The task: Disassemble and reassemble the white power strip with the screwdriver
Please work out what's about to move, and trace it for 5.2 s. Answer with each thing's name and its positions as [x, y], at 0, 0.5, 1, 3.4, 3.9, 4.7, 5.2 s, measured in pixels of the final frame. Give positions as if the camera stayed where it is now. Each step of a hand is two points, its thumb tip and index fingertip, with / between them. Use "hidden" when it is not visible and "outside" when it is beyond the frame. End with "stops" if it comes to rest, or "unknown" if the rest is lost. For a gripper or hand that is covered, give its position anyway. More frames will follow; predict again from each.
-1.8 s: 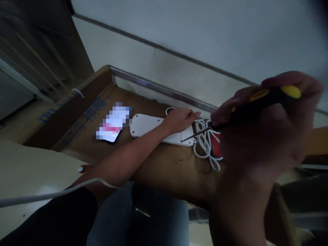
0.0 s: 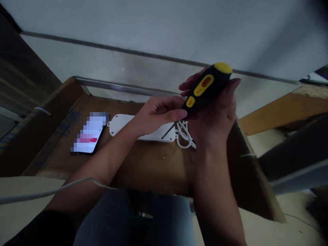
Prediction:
black and yellow screwdriver: [193, 101] [185, 93] [185, 92] [177, 87] [177, 83] [178, 85] [177, 87]
left hand: [194, 113]/[187, 112] [182, 106]/[186, 104] [187, 120]/[175, 98] [180, 125]/[174, 86] [171, 98]/[179, 89] [179, 102]/[178, 102] [178, 99]/[177, 101]
right hand: [220, 80]/[199, 77] [193, 93]/[178, 89] [169, 107]/[178, 92] unknown

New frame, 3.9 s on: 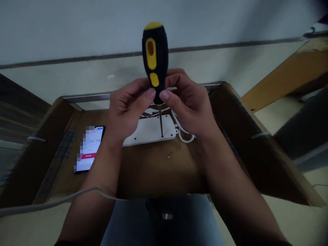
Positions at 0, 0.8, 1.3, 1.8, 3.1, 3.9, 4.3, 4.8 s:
black and yellow screwdriver: [157, 79] [158, 81] [159, 83] [157, 82] [174, 80] [160, 81] [159, 81] [164, 78]
left hand: [154, 97]/[162, 85] [164, 100]/[164, 99] [162, 96]/[163, 98] [173, 102]/[165, 99] [158, 85]/[167, 89] [165, 96]/[157, 94] [163, 96]/[172, 99] [159, 87]/[164, 94]
right hand: [165, 93]/[160, 94] [156, 116]/[161, 90] [158, 112]/[158, 91] [155, 121]/[156, 90] [155, 115]/[159, 78] [165, 113]/[166, 75] [155, 117]/[158, 80] [162, 107]/[165, 74]

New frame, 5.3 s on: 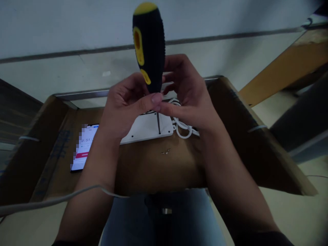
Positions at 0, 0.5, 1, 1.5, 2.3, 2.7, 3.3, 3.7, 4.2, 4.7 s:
black and yellow screwdriver: [153, 71] [163, 69] [168, 74] [170, 67] [179, 67] [183, 64] [204, 55] [206, 59] [231, 62] [228, 62]
small metal screw: hidden hidden hidden hidden hidden [158, 135] [158, 129] [161, 125] [164, 139] [167, 154]
left hand: [163, 98]/[158, 85] [162, 94]/[162, 85] [179, 108]/[171, 100] [171, 96]/[165, 89] [166, 100]/[171, 94] [168, 98]/[169, 94] [156, 127]/[163, 126] [162, 130]/[159, 130] [164, 151]/[166, 151] [163, 117]/[166, 116]
right hand: [150, 113]/[154, 70] [161, 103]/[162, 73] [151, 102]/[160, 74] [154, 94]/[168, 67] [165, 75]/[173, 76] [171, 70]/[180, 73] [203, 53]/[202, 65] [206, 49]/[208, 69] [240, 50]/[237, 64] [237, 46]/[235, 65]

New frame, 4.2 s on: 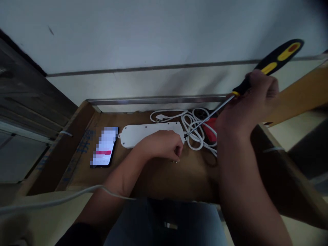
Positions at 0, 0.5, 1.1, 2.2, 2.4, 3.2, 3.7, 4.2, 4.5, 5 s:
black and yellow screwdriver: [246, 85] [243, 84] [178, 94] [171, 100] [169, 101] [136, 84] [132, 88] [134, 88] stops
small metal screw: [175, 147] [177, 162] stops
left hand: [174, 159]/[176, 159] [177, 127]/[179, 126] [172, 109]/[172, 95] [167, 105]/[167, 105] [167, 105]/[166, 104] [148, 88]/[143, 91] [131, 87]/[144, 88] [130, 90]/[152, 95] [138, 95]/[148, 96] [140, 95]/[145, 91]
right hand: [255, 75]/[252, 87] [251, 72]/[250, 87] [171, 105]/[175, 98] [162, 114]/[167, 104] [161, 114]/[166, 105] [134, 87]/[126, 63] [122, 78]/[131, 64] [128, 79]/[126, 62] [125, 82]/[127, 62] [127, 89]/[132, 65]

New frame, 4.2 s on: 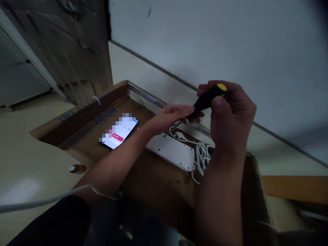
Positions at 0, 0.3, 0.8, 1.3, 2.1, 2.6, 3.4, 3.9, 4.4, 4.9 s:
left hand: [196, 107]/[201, 118] [199, 115]/[196, 116] [198, 114]/[197, 110] [200, 112]/[198, 111] [199, 114]/[197, 107] [198, 111]/[198, 107] [197, 109]/[198, 109] [196, 107]/[197, 112] unknown
right hand: [209, 101]/[212, 84] [201, 99]/[214, 85] [194, 104]/[214, 90] [195, 105]/[212, 86] [194, 105]/[211, 89] [196, 104]/[213, 89] [200, 104]/[213, 78] [202, 107]/[208, 78] [197, 106]/[213, 76] [196, 104]/[210, 83]

